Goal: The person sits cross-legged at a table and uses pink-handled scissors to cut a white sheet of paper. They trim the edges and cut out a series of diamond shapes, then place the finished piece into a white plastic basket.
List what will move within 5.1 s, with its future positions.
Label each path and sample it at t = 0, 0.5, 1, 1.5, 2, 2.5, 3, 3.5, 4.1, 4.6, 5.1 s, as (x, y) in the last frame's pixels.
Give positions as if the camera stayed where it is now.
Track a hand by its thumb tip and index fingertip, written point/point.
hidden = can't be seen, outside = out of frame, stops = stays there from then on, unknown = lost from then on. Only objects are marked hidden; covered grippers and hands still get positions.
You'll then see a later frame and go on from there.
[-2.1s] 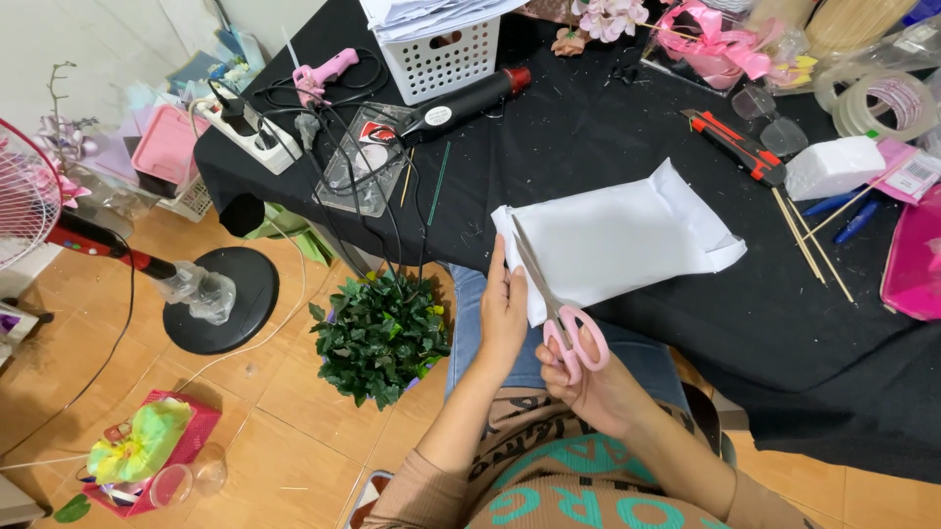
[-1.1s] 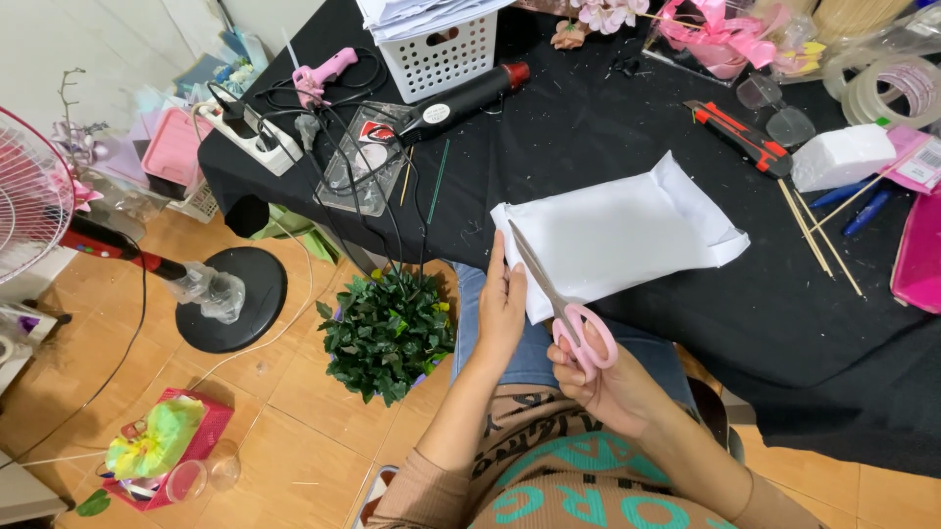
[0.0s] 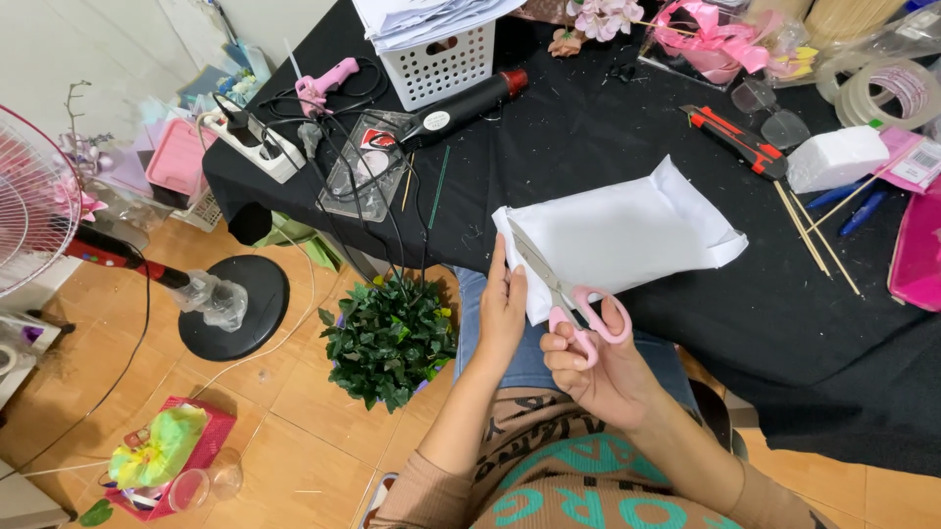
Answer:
pink-handled scissors: (563, 297) (566, 297) (568, 308) (605, 269) (667, 348) (644, 415) (658, 403) (685, 382) (684, 382) (685, 387) (687, 377)
white folded paper packet: (617, 238) (622, 240) (627, 243) (629, 241) (619, 257) (624, 256) (646, 240) (686, 212) stops
left hand: (516, 273)/(497, 239) (520, 273)/(501, 238) (522, 276)/(503, 240) (523, 278)/(504, 243) (553, 324)/(544, 295) (547, 337)/(549, 323) (578, 314)/(579, 303) (632, 309)/(636, 299) (644, 244)/(630, 200) (652, 242)/(625, 200) (658, 239)/(628, 201)
right hand: (609, 298)/(569, 330) (606, 297)/(570, 332) (597, 321)/(568, 351) (646, 286)/(597, 312) (680, 359)/(657, 375) (663, 417)/(677, 467) (720, 434)/(673, 456) (746, 419)/(693, 440) (752, 423)/(686, 429) (753, 428)/(687, 436) (755, 417)/(691, 427)

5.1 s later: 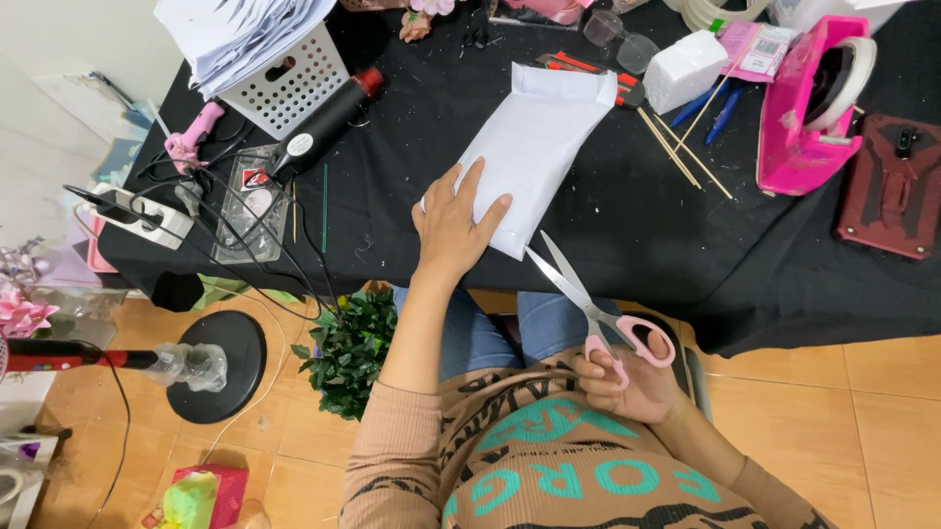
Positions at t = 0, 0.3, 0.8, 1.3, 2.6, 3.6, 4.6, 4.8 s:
pink-handled scissors: (595, 314) (610, 310) (599, 312) (591, 314) (620, 279) (526, 328) (576, 277) (611, 261)
white folded paper packet: (529, 154) (518, 157) (513, 156) (512, 156) (506, 177) (493, 200) (463, 186) (445, 188)
left hand: (508, 197)/(481, 165) (514, 205)/(475, 176) (511, 243)/(507, 217) (505, 243)/(506, 225) (514, 286)/(493, 247) (441, 293)/(448, 283) (443, 266)/(411, 253) (467, 290)/(459, 284)
right hand: (660, 334)/(610, 361) (674, 327)/(629, 357) (675, 334)/(619, 365) (653, 340)/(603, 373) (665, 320)/(622, 327) (563, 348)/(553, 372) (621, 311)/(590, 331) (654, 302)/(618, 314)

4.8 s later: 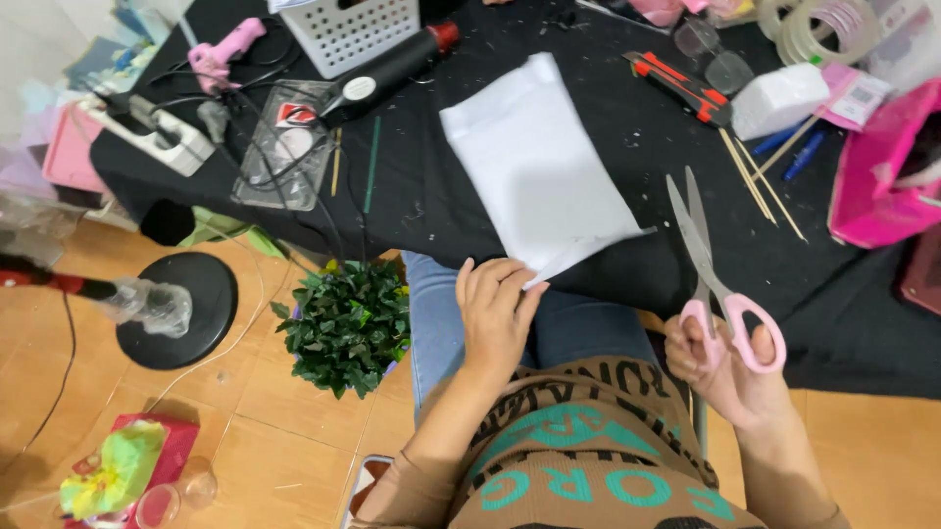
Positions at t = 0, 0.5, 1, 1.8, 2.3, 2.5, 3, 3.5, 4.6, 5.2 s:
pink-handled scissors: (712, 282) (713, 325) (658, 331) (641, 284) (645, 278) (647, 279) (645, 280) (633, 274) (675, 279) (720, 302)
white folded paper packet: (541, 170) (523, 212) (517, 215) (516, 212) (519, 210) (520, 210) (520, 210) (521, 212) (526, 199) (512, 176)
left hand: (541, 284)/(534, 277) (644, 266)/(667, 259) (601, 246)/(602, 222) (602, 242)/(604, 218) (602, 240)/(605, 216) (603, 240)/(606, 216) (603, 239)/(605, 216) (603, 239)/(605, 216) (593, 267)/(603, 215) (493, 238)/(509, 244)
right hand: (765, 334)/(700, 337) (751, 371)/(704, 368) (683, 399)/(692, 385) (651, 337)/(662, 330) (661, 307)/(642, 320) (669, 316)/(651, 326) (670, 308)/(642, 325) (655, 300)/(624, 318) (708, 300)/(662, 316) (740, 364)/(701, 336)

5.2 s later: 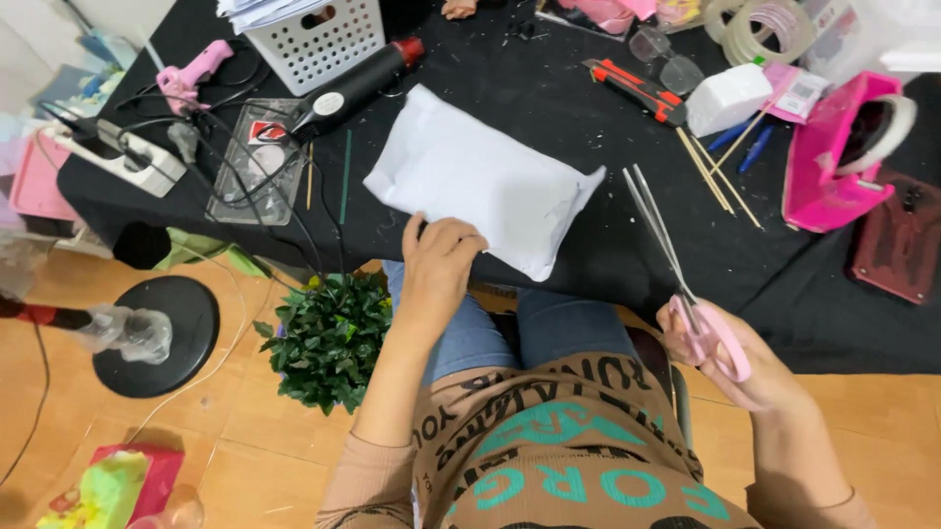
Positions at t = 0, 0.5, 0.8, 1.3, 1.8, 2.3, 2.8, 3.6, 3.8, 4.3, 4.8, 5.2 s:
pink-handled scissors: (687, 295) (632, 313) (627, 298) (623, 282) (631, 285) (631, 290) (628, 289) (631, 295) (636, 295) (625, 298) (633, 305) (627, 297)
left hand: (467, 246)/(483, 251) (544, 271)/(502, 252) (539, 270)/(481, 210) (538, 273)/(473, 213) (538, 275)/(482, 216) (535, 278)/(521, 289) (518, 277)/(519, 300) (524, 281)/(520, 302) (526, 280)/(524, 300) (519, 278)/(521, 292) (523, 275)/(524, 277) (519, 277)/(522, 279)
right hand: (708, 353)/(672, 330) (660, 323)/(676, 365) (655, 305)/(671, 345) (686, 268)/(688, 327) (699, 268)/(695, 330) (672, 291)/(688, 336) (665, 287)/(682, 332) (675, 299)/(691, 345) (667, 299)/(695, 342) (683, 294)/(677, 350) (671, 308)/(677, 353) (679, 286)/(706, 353)

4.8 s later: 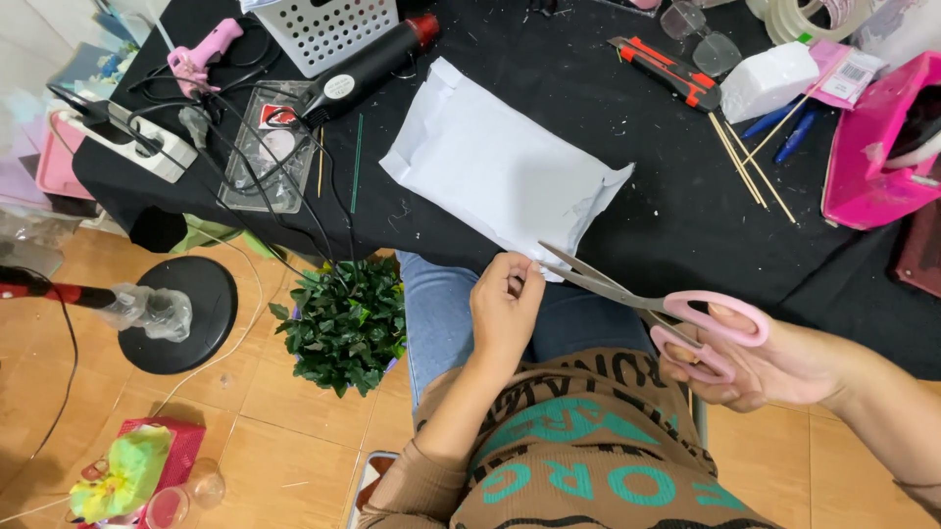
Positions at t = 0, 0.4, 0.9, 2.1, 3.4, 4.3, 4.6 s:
pink-handled scissors: (648, 306) (643, 296) (616, 322) (592, 317) (538, 211) (511, 216) (496, 219)
left hand: (534, 270)/(535, 272) (529, 272)/(532, 274) (523, 264)/(525, 269) (515, 260)/(515, 265) (486, 231)/(462, 211) (422, 146)/(426, 130) (417, 144)/(430, 133)
right hand: (690, 311)/(694, 358) (699, 287)/(725, 359) (652, 333)/(631, 358) (612, 338)/(605, 358) (601, 201)/(589, 256) (582, 216)/(558, 265) (567, 228)/(530, 269)

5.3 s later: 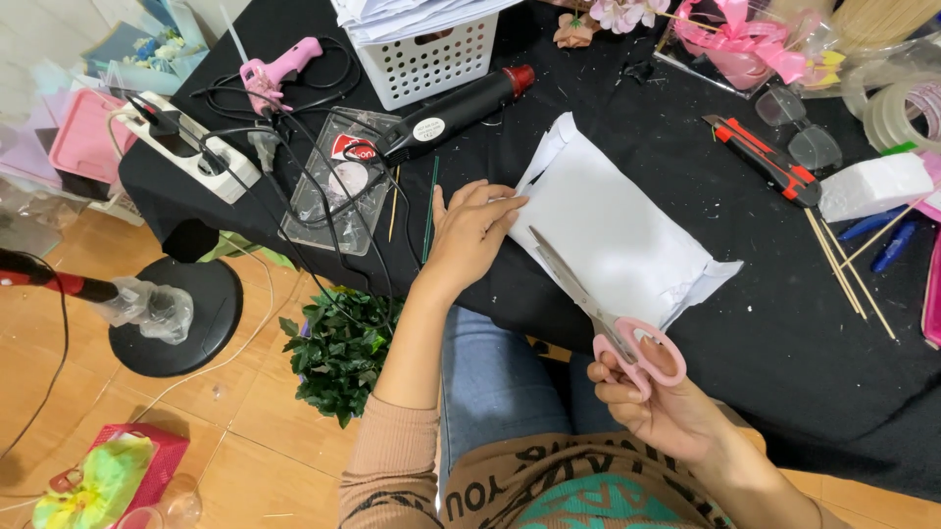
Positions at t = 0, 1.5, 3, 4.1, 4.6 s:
pink-handled scissors: (604, 320) (850, 329) outside stops
white folded paper packet: (615, 235) (631, 254) (696, 198) (720, 171) (801, 182)
paper sheet with diamond cutouts: hidden hidden (627, 268) (669, 280) (663, 274)
left hand: (511, 213)/(528, 203) (570, 300)/(593, 256) (625, 329)/(587, 272) (684, 391)/(640, 270) (637, 320)/(643, 312)
right hand: (640, 342)/(610, 358) (821, 368)/(834, 371) (761, 213)/(727, 169) (816, 187)/(778, 153) (842, 246)/(819, 249)

